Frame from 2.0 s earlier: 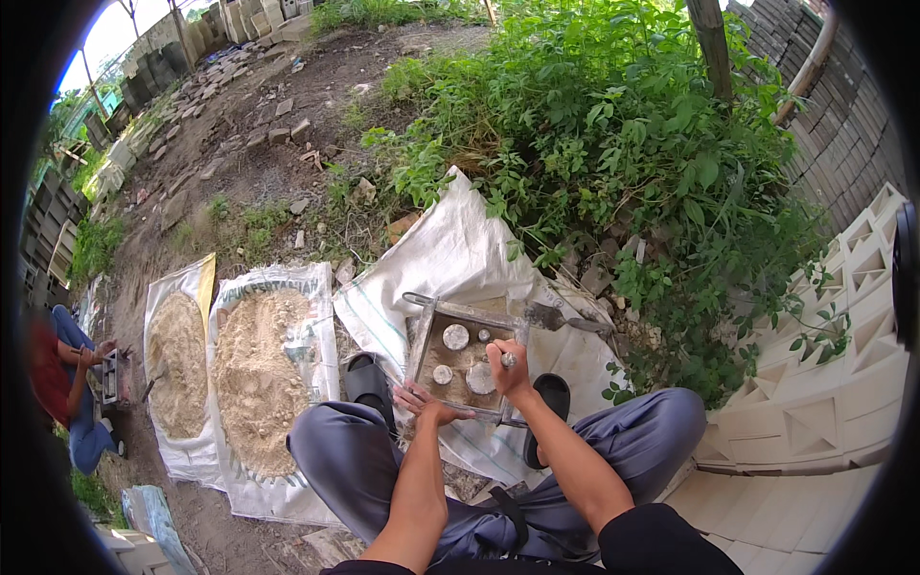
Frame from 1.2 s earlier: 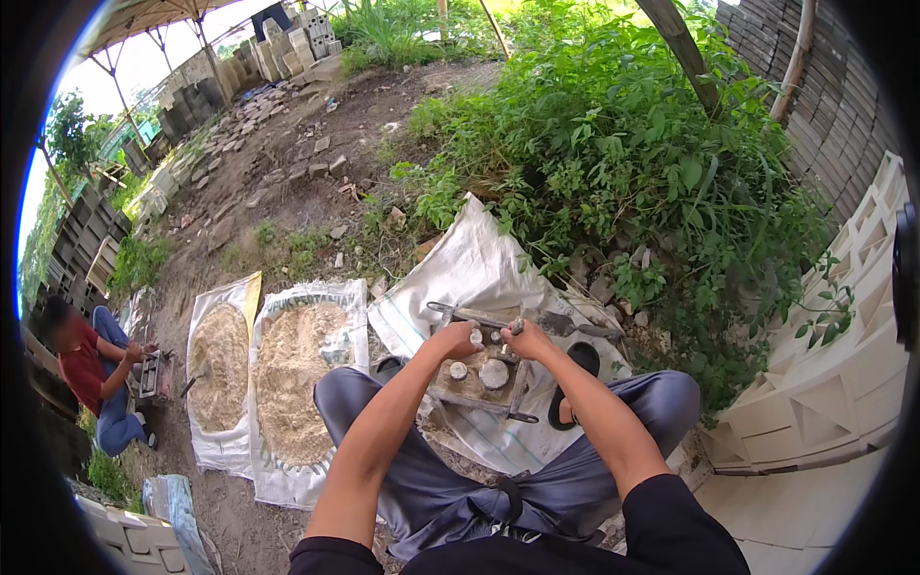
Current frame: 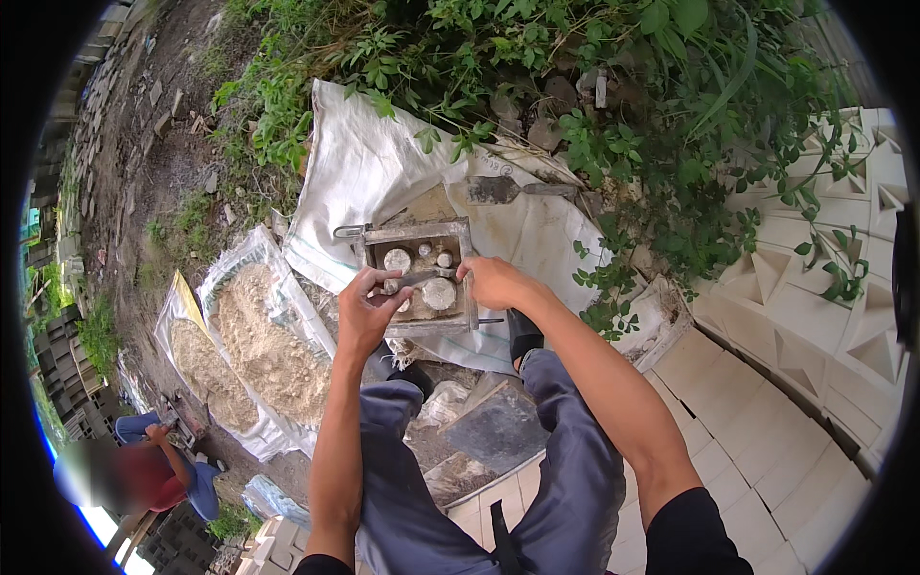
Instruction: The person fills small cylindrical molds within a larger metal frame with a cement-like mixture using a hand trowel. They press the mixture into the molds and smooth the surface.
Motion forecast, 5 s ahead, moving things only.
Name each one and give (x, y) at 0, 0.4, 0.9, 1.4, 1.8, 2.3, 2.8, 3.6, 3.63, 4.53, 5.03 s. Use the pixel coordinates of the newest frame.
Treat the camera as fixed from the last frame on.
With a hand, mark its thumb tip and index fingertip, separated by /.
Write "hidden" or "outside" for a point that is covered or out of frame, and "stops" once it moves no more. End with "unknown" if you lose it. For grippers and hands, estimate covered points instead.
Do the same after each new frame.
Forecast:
metal tamping tool with flat head: (418, 277) (421, 307) (422, 314) (422, 311) (439, 294) (436, 291) (438, 287) (431, 247) (430, 248) (427, 269) (430, 280)
left hand: (408, 293)/(398, 278) (419, 331)/(412, 317) (426, 341)/(417, 325) (422, 343)/(417, 323) (420, 295)/(413, 268) (417, 301)/(394, 253) (423, 319)/(424, 251) (416, 265)/(412, 249) (417, 266)/(412, 248) (425, 269)/(417, 250) (403, 272)/(398, 245)
right hand: (474, 283)/(463, 273) (501, 315)/(490, 320) (507, 357)/(502, 362) (475, 322)/(468, 307) (442, 303)/(428, 283) (413, 297)/(415, 283) (444, 297)/(434, 281) (438, 285)/(441, 244) (436, 283)/(440, 241) (430, 286)/(420, 240) (473, 267)/(467, 229)

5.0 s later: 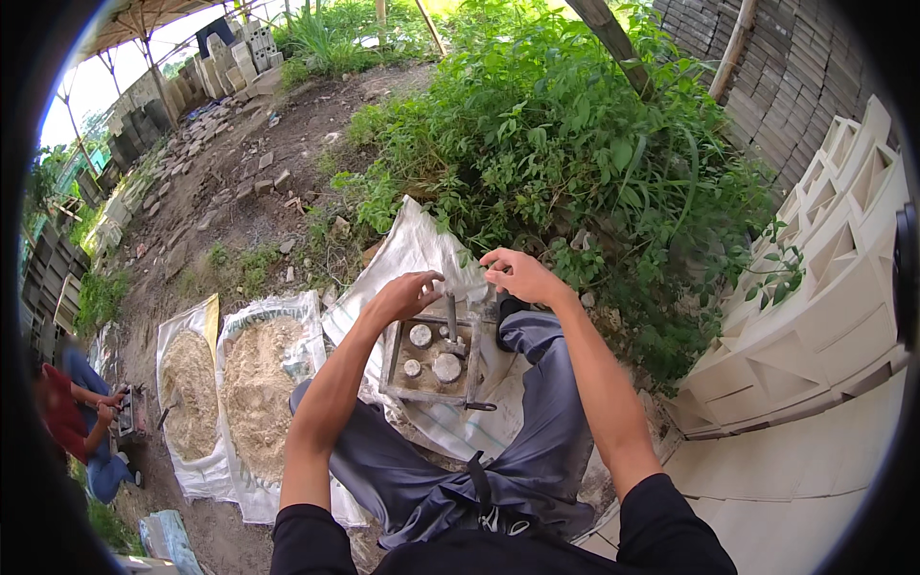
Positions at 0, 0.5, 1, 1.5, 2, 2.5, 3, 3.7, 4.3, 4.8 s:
metal tamping tool with flat head: (451, 322) (451, 322) (436, 323) (458, 339) (469, 335) (480, 341) (487, 344) (479, 333) (470, 335) (478, 345)
left hand: (440, 295)/(442, 281) (429, 302)/(428, 282) (428, 327)/(420, 309) (419, 362)/(386, 355) (418, 365)/(386, 354) (418, 365)/(386, 354) (419, 366)/(386, 354) (440, 370)/(417, 360) stops
right hand: (490, 279)/(490, 265) (475, 301)/(483, 268) (443, 311)/(458, 280) (443, 319)/(455, 338) (456, 318)/(463, 335) (467, 321)/(472, 337) (462, 323)/(469, 339) (470, 320)/(472, 333) (464, 320)/(469, 335) (464, 326)/(466, 339)

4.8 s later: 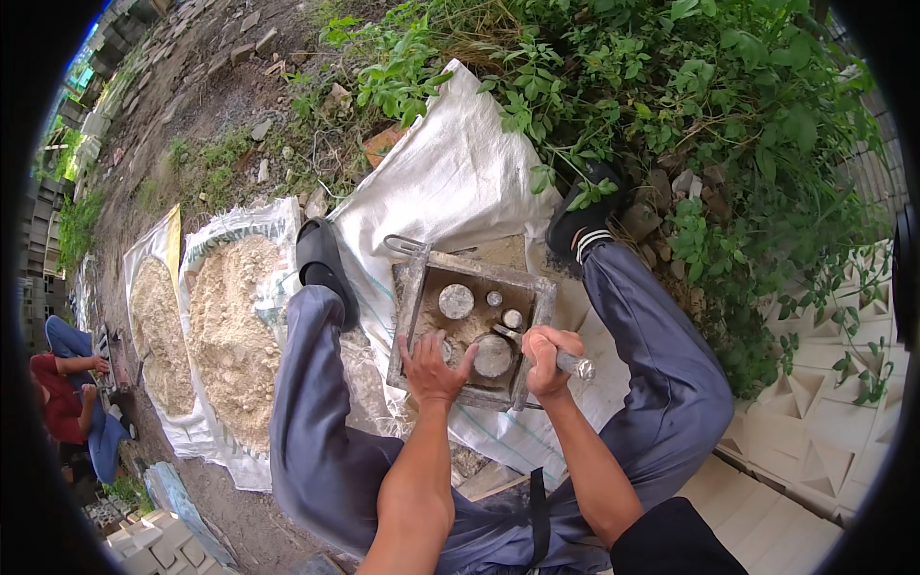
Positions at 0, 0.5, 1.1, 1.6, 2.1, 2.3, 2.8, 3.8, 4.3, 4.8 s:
metal tamping tool with flat head: (546, 354) (559, 376) (560, 376) (558, 364) (538, 353) (552, 361) (572, 372) (551, 315) (550, 313) (530, 291)
right hand: (536, 331)/(534, 350) (530, 349)/(530, 361) (535, 344)/(533, 359) (541, 346)/(535, 358) (526, 338)/(525, 350) (544, 340)/(542, 358) (538, 335)/(536, 355) (528, 296)/(534, 320) (535, 310)/(538, 322) (515, 286)/(525, 304)

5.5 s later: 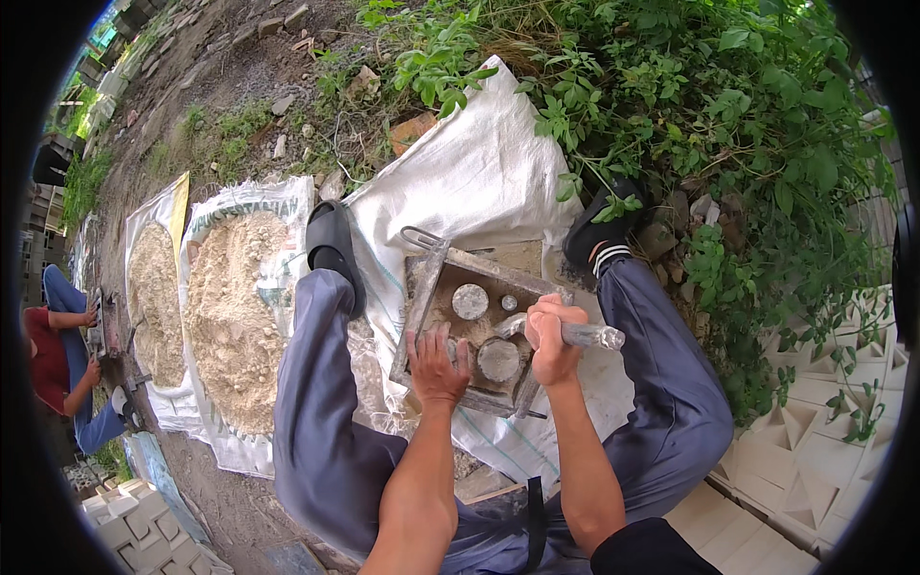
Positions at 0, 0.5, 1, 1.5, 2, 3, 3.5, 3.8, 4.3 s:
metal tamping tool with flat head: (558, 332) (526, 349) (508, 321) (521, 352) (551, 366) (524, 335) (518, 346) (524, 341) (559, 356)
left hand: (469, 344)/(448, 327) (449, 347)/(442, 328) stops
right hand: (525, 315)/(531, 336) (502, 339)/(510, 357) (487, 313)/(492, 333) (501, 333)/(505, 348) (517, 340)/(519, 354) (503, 331)/(513, 342) (487, 325)/(496, 337) (508, 335)/(512, 350) (531, 331)/(531, 350)

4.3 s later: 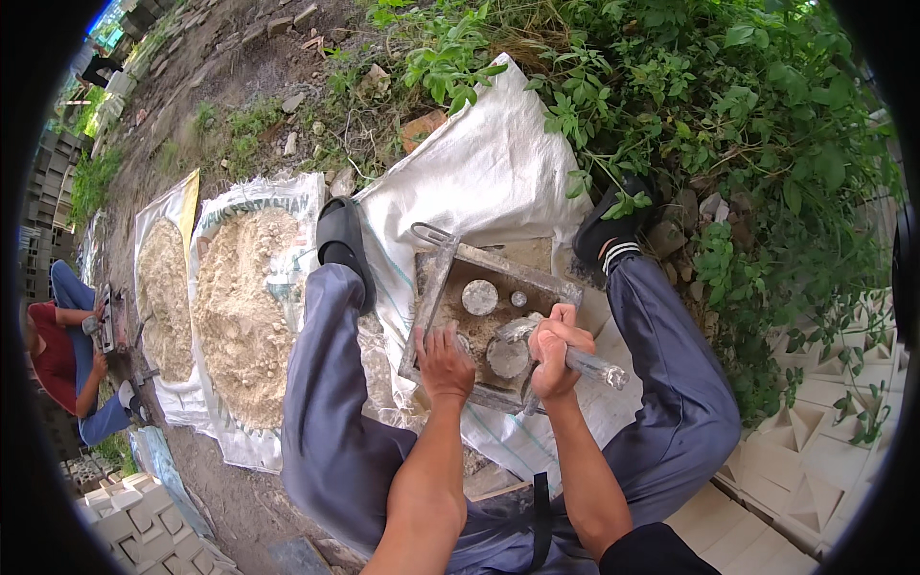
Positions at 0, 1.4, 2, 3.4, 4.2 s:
metal tamping tool with flat head: (563, 352) (508, 319) (520, 365) (512, 417) (532, 375)
left hand: (456, 343)/(450, 322) (450, 339)/(446, 323) (433, 335)/(427, 316) (413, 312)/(417, 323) (414, 309)/(419, 322)
right hand: (536, 326)/(536, 346) (483, 300)/(492, 322) (491, 325)/(494, 361) (503, 393)/(505, 425) (510, 334)/(506, 376)

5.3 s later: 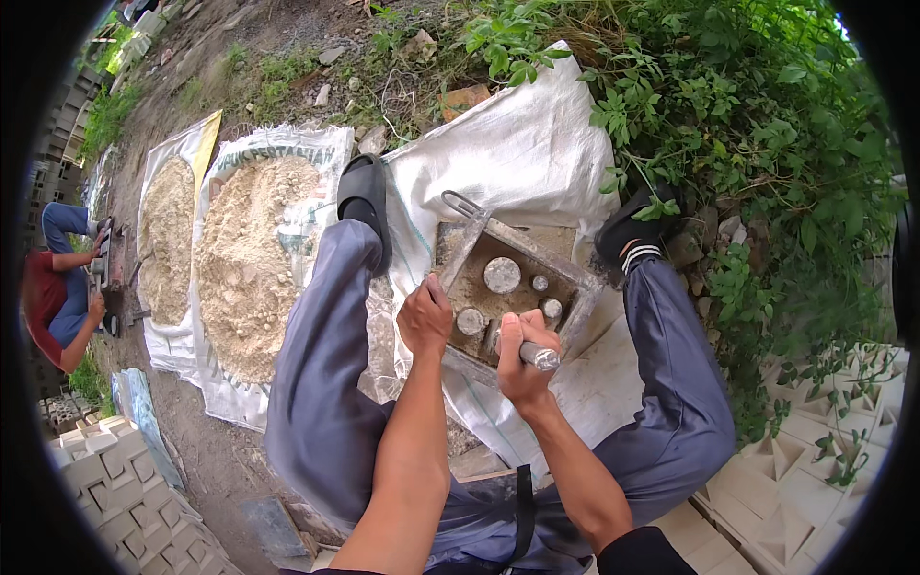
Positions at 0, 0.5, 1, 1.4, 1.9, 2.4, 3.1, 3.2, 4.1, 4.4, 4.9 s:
metal tamping tool with flat head: (523, 349) (534, 356) (547, 377) (533, 367) (549, 379) (539, 391) (524, 373) (520, 371) (554, 379) (553, 390) (525, 371)
right hand: (516, 321)/(513, 352) (530, 325)/(523, 356) (534, 345)/(527, 378) (524, 339)/(521, 369) (540, 346)/(529, 376) (522, 348)/(516, 380) (513, 341)/(512, 371) (513, 342)/(507, 374) (546, 343)/(536, 379) (539, 348)/(528, 384) (526, 344)/(518, 379)

